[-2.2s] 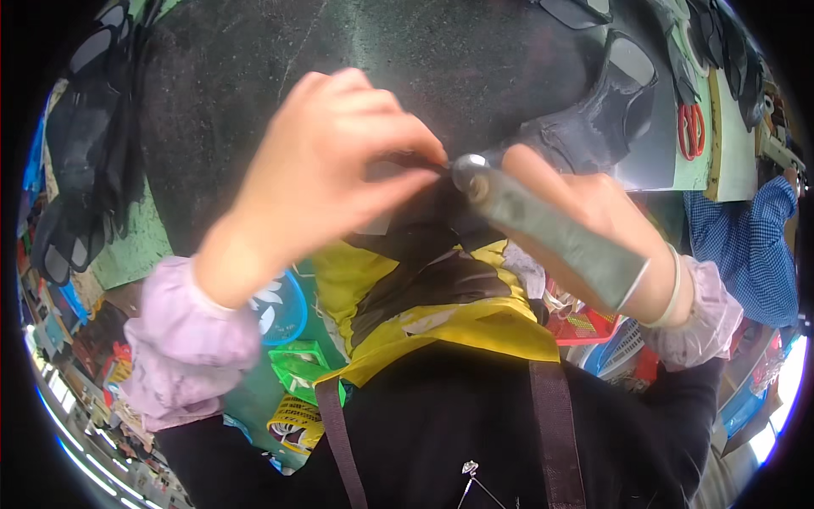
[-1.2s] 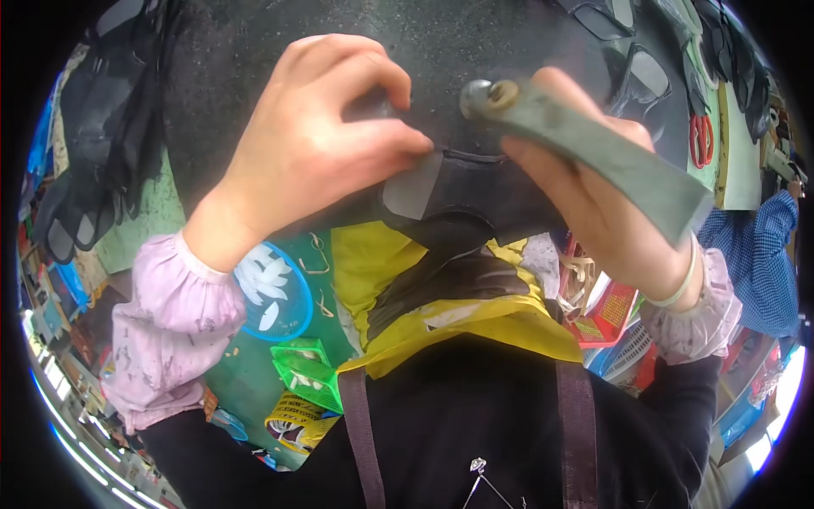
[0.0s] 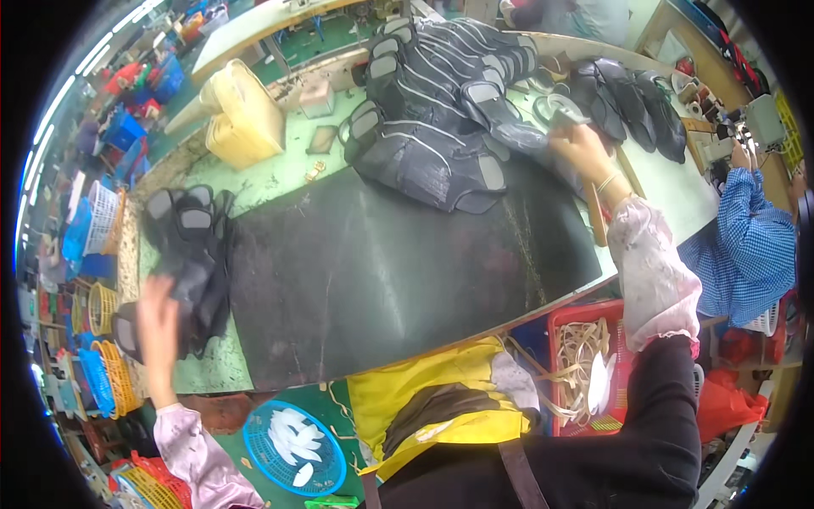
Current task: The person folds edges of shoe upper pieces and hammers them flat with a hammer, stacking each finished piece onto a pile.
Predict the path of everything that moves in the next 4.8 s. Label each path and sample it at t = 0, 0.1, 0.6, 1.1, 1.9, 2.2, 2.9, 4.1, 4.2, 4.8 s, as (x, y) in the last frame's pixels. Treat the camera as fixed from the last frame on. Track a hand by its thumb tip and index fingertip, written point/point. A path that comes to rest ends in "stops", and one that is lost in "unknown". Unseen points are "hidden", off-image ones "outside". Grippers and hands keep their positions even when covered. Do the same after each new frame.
metal hammer with wooden handle: (572, 134) (574, 139) (501, 269) (510, 297) (495, 305) (492, 319) (506, 255) (473, 290) (475, 295) (431, 354)
black shoe upper with grey tabs: (420, 168) (420, 168) (443, 337) (387, 351) (395, 353) (393, 354) (415, 340) (417, 348) (416, 348) (401, 366)
left hand: (160, 305)/(155, 279) (173, 301)/(169, 276) (404, 347)/(418, 274) (422, 329)/(423, 294) (421, 320)/(429, 299) (411, 329)/(410, 317) (417, 315)/(415, 310) (388, 340)/(390, 324) (386, 333)/(390, 323) (363, 355)/(364, 343)
right hand: (552, 144)/(556, 136) (548, 158)/(555, 143) (479, 348)/(448, 282) (493, 317)/(489, 304) (479, 303)/(460, 293) (481, 321)/(459, 307) (481, 285)/(463, 269) (457, 307)/(431, 299) (448, 316)/(427, 309) (423, 347)/(400, 333)

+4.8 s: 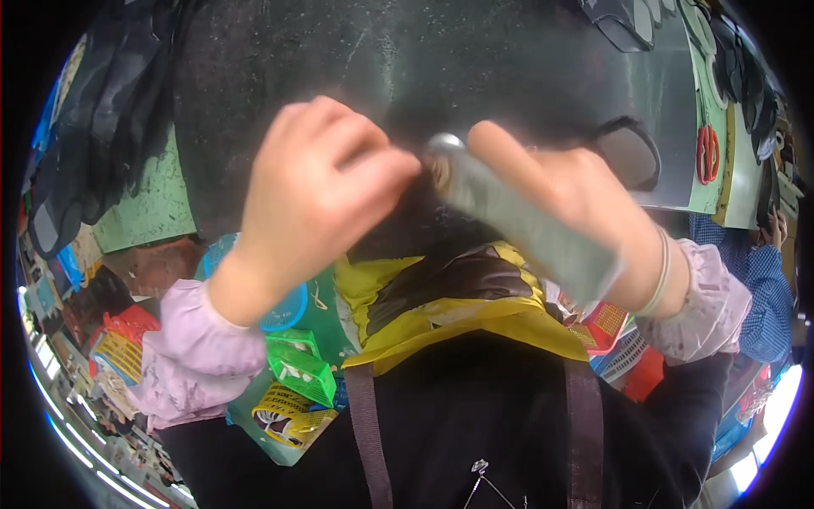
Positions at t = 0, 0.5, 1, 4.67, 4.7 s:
metal hammer with wooden handle: (511, 216) (463, 236) (626, 155) (635, 30) (634, 30)
black shoe upper with grey tabs: (439, 214) (412, 213) (529, 184) outside (228, 1)
left hand: (381, 185)/(393, 167) (352, 189)/(356, 176) (448, 169)/(460, 151) unknown
right hand: (497, 198)/(469, 165) (454, 212)/(435, 184) (584, 182)/(571, 141) (623, 31)/(631, 21) (622, 31)/(630, 20)

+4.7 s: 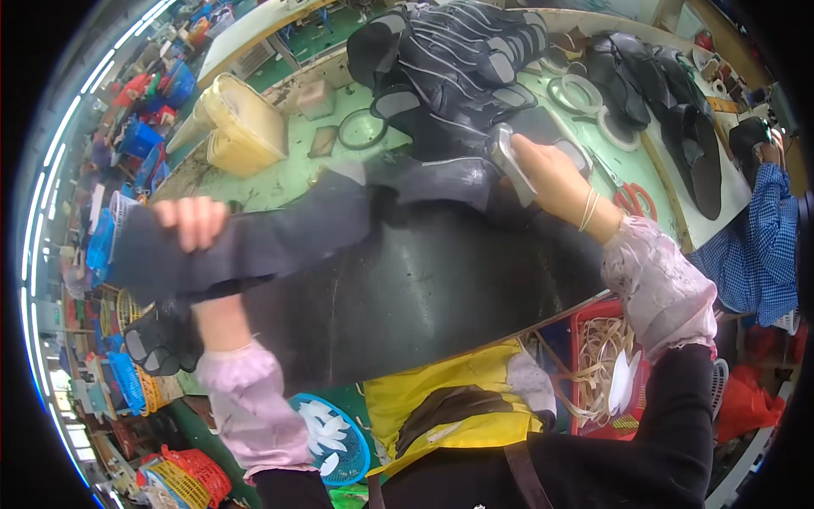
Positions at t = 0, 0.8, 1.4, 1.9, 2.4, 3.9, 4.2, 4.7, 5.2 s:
metal hammer with wooden handle: (514, 165) (516, 278) (507, 276) (500, 275) (500, 275) (559, 240) (543, 298) (531, 255) (520, 288)
black shoe upper with grey tabs: (261, 242) (182, 294) stops
black shoe upper with grey tabs: (455, 181) (388, 348) (392, 354) (407, 356) (407, 356) (394, 348) (409, 347) (402, 349) (409, 349)
black shoe upper with grey tabs: hidden (344, 327) (355, 302) (480, 166) (473, 174) (482, 206) stops
left hand: (160, 215)/(172, 222) (454, 326)/(456, 305) (435, 348)/(432, 340) (424, 218)/(410, 184) (437, 214)/(420, 170) (446, 342)/(444, 317) (451, 319)/(462, 291) (446, 313)/(461, 297) (425, 325)/(430, 320)
right hand: (509, 172)/(511, 157) (525, 279)/(516, 257) (303, 247)/(319, 242) (415, 110)/(420, 114) (411, 128)/(420, 133) (540, 266)/(536, 240) (527, 322)/(513, 300) (506, 289)/(483, 268) (503, 317)/(485, 277)

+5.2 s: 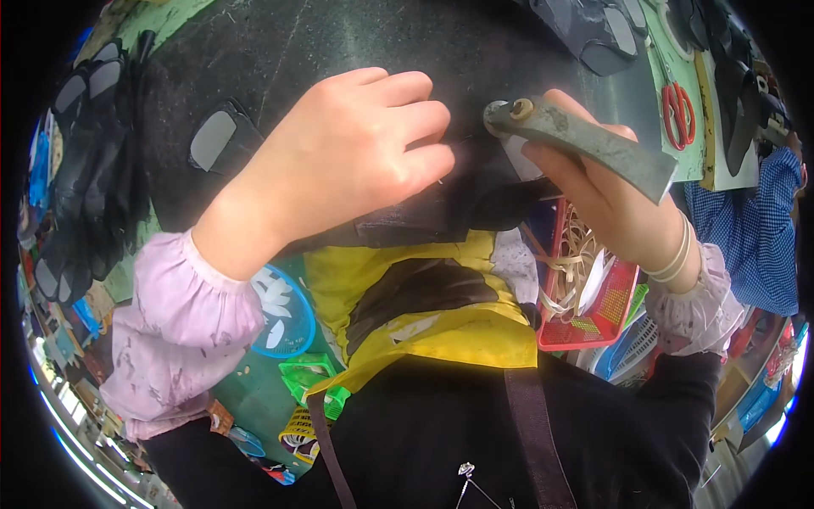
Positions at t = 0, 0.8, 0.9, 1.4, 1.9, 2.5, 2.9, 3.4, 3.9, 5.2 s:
metal hammer with wooden handle: (575, 140) (575, 141) (575, 139) (652, 98) (572, 129) (499, 210) (572, 219) (591, 150) (525, 153) (554, 198)
black shoe upper with grey tabs: (375, 204) (374, 203) (375, 202) (371, 203) (368, 207) (380, 222) (426, 202) (435, 207) (424, 220) (509, 187)
left hand: (404, 167)/(416, 159) (406, 160)/(419, 157) (408, 150)/(419, 142) (422, 172)/(449, 154) (408, 176)/(416, 160) (359, 192)/(357, 178) (452, 160)/(454, 139) (412, 188)/(427, 171) (359, 198)/(365, 185) (411, 184)/(416, 165)
right hand: (530, 174)/(516, 108) (529, 157)/(529, 139) (529, 158)/(532, 143) (553, 142)/(547, 111) (520, 174)/(491, 129) (471, 203)/(437, 174) (553, 210)/(525, 165) (517, 197)/(518, 176) (485, 189)/(455, 156) (514, 217)/(498, 179)

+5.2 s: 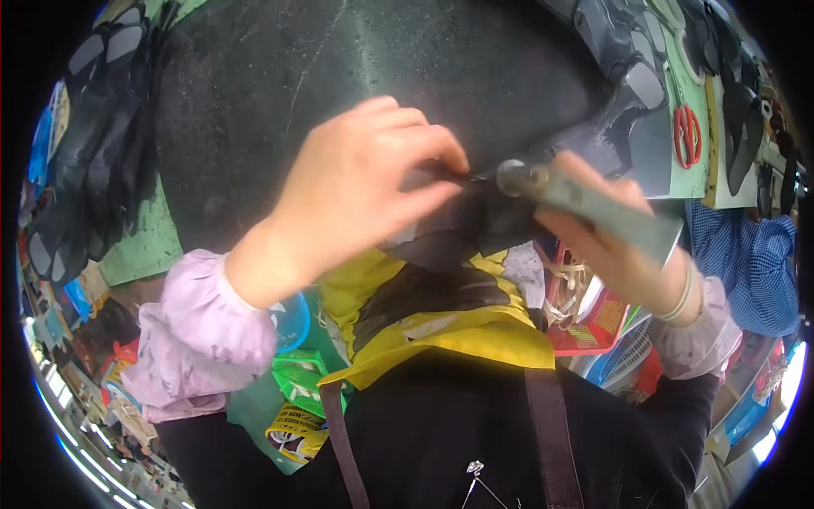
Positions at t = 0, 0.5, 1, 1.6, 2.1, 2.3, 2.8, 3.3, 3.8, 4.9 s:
metal hammer with wooden handle: (585, 204) (519, 224) (487, 155) (714, 70) (664, 35) (658, 33) (643, 21) (693, 71) (695, 110) (602, 104)
black shoe upper with grey tabs: (541, 191) (537, 185) (544, 178) outside (95, 141) (87, 146) stops
black shoe upper with grey tabs: (598, 32) (598, 32) (598, 32) (598, 32) (598, 32) (600, 5) hidden (385, 208) (425, 235) (393, 203)
left hand: (444, 181)/(452, 162) (391, 178)/(407, 160) (369, 183)/(374, 172) unknown
right hand: (543, 219)/(533, 182) (495, 220)/(488, 188) (465, 181)/(453, 156) (675, 51)/(662, 43) (640, 25)/(624, 20) (632, 23)/(614, 17) (622, 13)/(616, 9) (649, 77)/(637, 63) (647, 137)/(613, 97) (560, 142)/(535, 97)

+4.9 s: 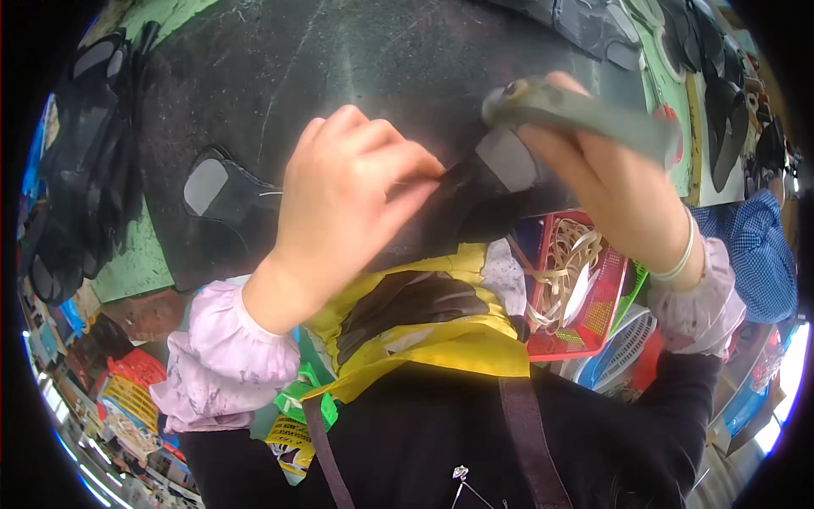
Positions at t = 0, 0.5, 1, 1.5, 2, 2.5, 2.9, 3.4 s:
metal hammer with wooden handle: (575, 115) (523, 213) (613, 146) (558, 187) (510, 216) (455, 245) (442, 221) (583, 194)
black shoe upper with grey tabs: (362, 223) (368, 230) (406, 223) (428, 219) (410, 230) (378, 247) (343, 256) (458, 199)
left hand: (415, 184)/(426, 167) (380, 197)/(386, 181) (438, 168)/(435, 157) (409, 186)/(419, 173) (372, 194)/(381, 176) (334, 213)/(337, 202) (301, 230)/(303, 213) (417, 192)/(413, 176)
right hand: (531, 155)/(504, 110) (497, 217)/(479, 190) (549, 165)/(530, 119) (519, 196)/(509, 174) (481, 207)/(454, 184) (445, 213)/(415, 187) (412, 225)/(373, 196) (524, 204)/(512, 162)

